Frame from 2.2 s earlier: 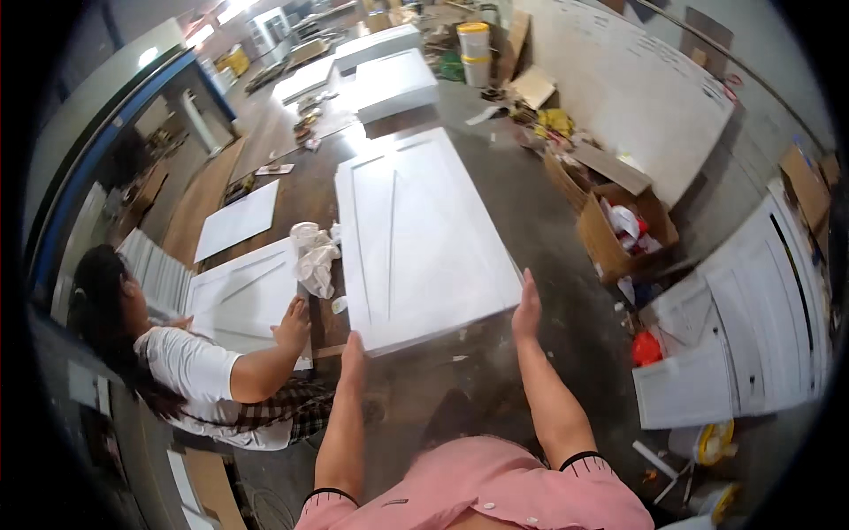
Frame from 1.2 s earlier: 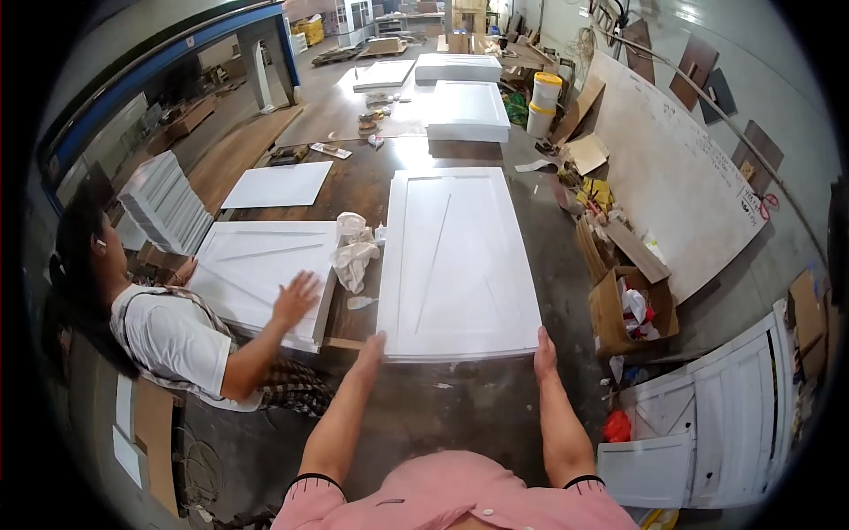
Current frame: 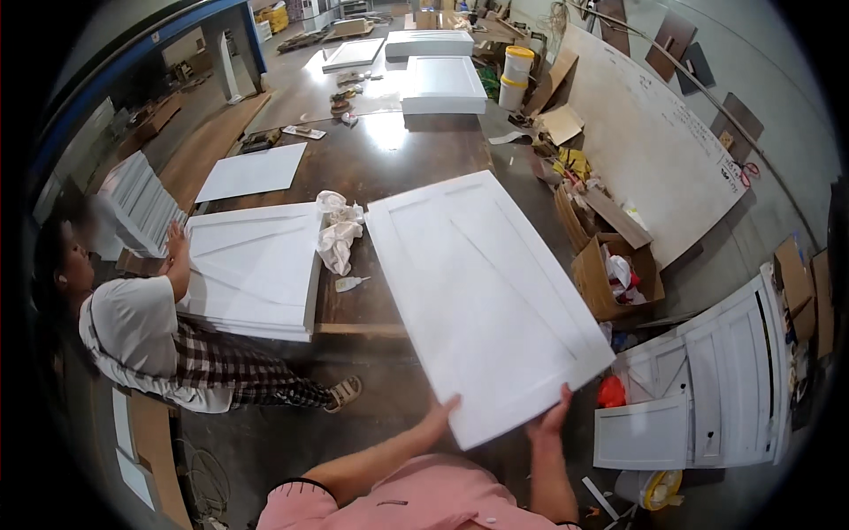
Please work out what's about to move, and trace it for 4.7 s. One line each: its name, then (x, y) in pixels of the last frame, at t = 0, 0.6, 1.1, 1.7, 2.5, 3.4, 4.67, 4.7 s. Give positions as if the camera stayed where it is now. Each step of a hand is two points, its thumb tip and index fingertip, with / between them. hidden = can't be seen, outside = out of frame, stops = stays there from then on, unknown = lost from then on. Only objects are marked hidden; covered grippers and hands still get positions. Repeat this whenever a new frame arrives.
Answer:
stack of white cabinet door panels: (480, 302) (513, 325) (509, 313) (481, 346) outside outside (127, 235) (131, 228)
left hand: (458, 394)/(452, 391) (449, 225)/(442, 229) (463, 214)/(466, 236) (374, 301)/(384, 300) outside unknown
right hand: (568, 386)/(547, 372) (614, 410)/(598, 399) (615, 402)/(595, 389) (587, 298)/(567, 301) (322, 365)/(322, 361) (166, 448)/(177, 458) (154, 224)/(170, 231) (155, 216)/(172, 224)

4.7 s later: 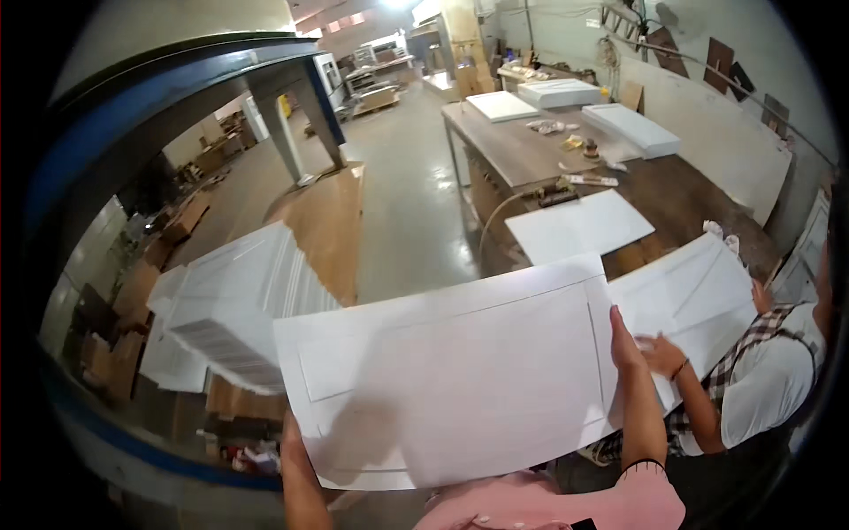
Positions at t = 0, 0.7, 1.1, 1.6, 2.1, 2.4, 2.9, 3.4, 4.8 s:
stack of white cabinet door panels: (458, 375) (492, 251) (503, 209) (498, 191) (510, 177) (517, 184) (518, 182) (522, 189) (520, 181)
left hand: (304, 399)/(320, 396) (406, 175)/(415, 187) (440, 140)/(447, 152) (471, 122)/(475, 134) (478, 114)/(480, 122) (481, 128)/(478, 138) (480, 123)/(481, 131) (481, 132)/(481, 139) (461, 135)/(471, 143)
right hand: (612, 307)/(604, 315) (581, 235)/(576, 243) (558, 189)/(561, 203) (538, 183)/(540, 198) (549, 159)/(551, 175) (540, 173)/(545, 188) (534, 183)/(533, 193) (544, 195)/(544, 211) (516, 185)/(523, 193)

